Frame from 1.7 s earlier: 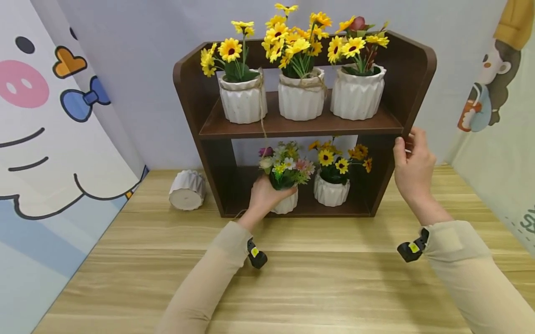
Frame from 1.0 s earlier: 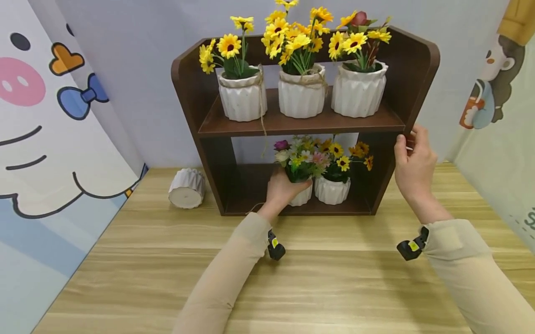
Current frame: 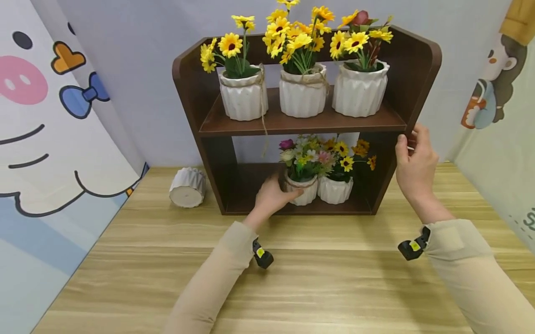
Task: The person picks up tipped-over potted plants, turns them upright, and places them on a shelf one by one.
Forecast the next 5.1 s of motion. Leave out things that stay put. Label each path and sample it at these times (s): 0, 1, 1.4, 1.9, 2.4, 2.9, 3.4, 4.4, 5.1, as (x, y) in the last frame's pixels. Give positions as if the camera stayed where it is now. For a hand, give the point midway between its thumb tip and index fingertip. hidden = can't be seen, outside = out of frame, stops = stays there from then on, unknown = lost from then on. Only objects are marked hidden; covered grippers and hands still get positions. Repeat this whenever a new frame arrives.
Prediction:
white pot with red succulent: (187, 186) (187, 186) (187, 186) (187, 186) (189, 187) (190, 186) (190, 187) (184, 202) (182, 215)
left hand: (288, 178) (242, 200) (220, 201) (199, 185) (188, 174) (192, 176) (194, 172) (185, 197) (178, 208)

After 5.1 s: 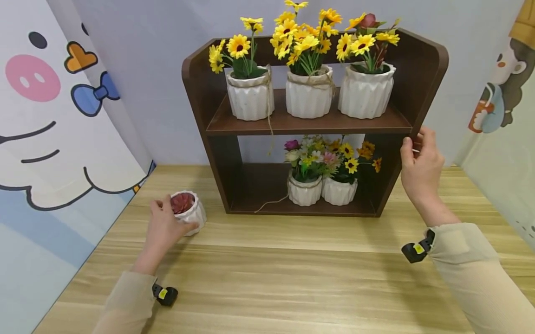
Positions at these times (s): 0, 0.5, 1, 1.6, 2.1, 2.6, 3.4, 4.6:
white pot with red succulent: (187, 212) (188, 213) (193, 214) (216, 221) (246, 221) (257, 204) (259, 192) (262, 183)
left hand: (184, 206) (188, 198) (195, 199) (219, 205) (246, 205) (258, 190) (259, 179) (262, 171)

